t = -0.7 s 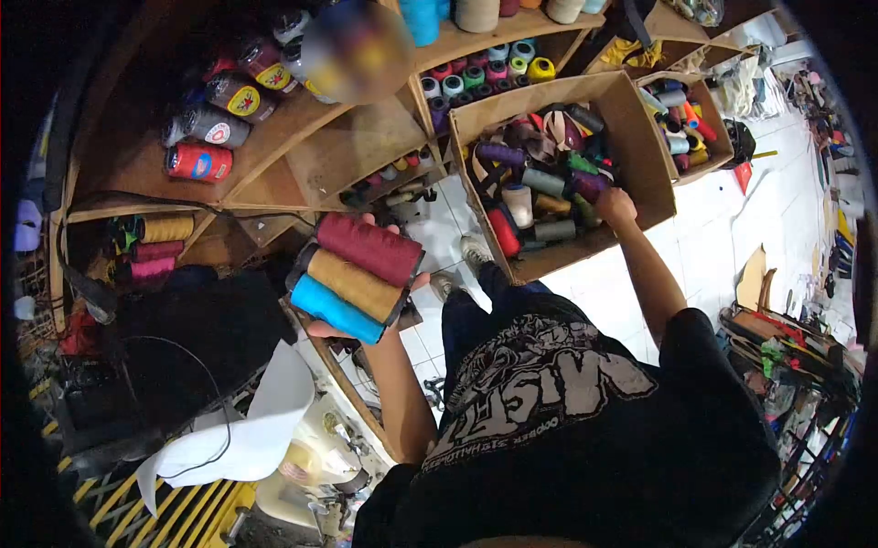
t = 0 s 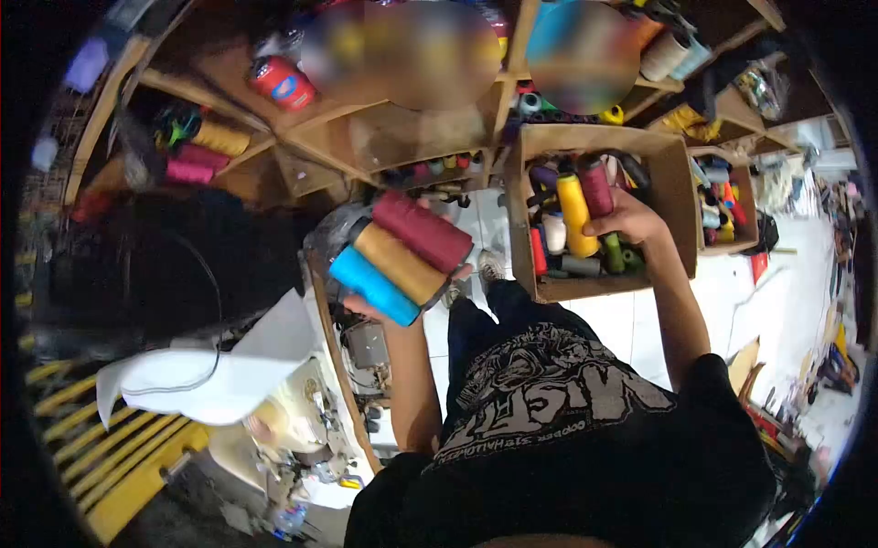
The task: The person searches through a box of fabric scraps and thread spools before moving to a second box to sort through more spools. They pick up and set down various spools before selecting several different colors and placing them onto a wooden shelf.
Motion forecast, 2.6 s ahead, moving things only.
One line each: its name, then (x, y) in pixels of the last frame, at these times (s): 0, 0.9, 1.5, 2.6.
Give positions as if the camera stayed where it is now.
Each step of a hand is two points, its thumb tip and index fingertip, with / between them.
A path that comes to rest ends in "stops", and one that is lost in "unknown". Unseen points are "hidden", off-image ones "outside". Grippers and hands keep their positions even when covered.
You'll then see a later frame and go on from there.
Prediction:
bunch of blue, tan and maroon thread spools: (401, 260) (328, 287) (292, 211) (313, 146)
pair of yellow and maroon thread spools: (586, 205) (372, 240) (397, 227) (399, 223)
left hand: (336, 308)/(393, 205) (296, 324)/(315, 268) (278, 237)/(283, 199) (309, 154)/(292, 158)
right hand: (588, 233)/(573, 203) (378, 268)/(365, 240) (406, 248)/(394, 233) (407, 240)/(394, 227)

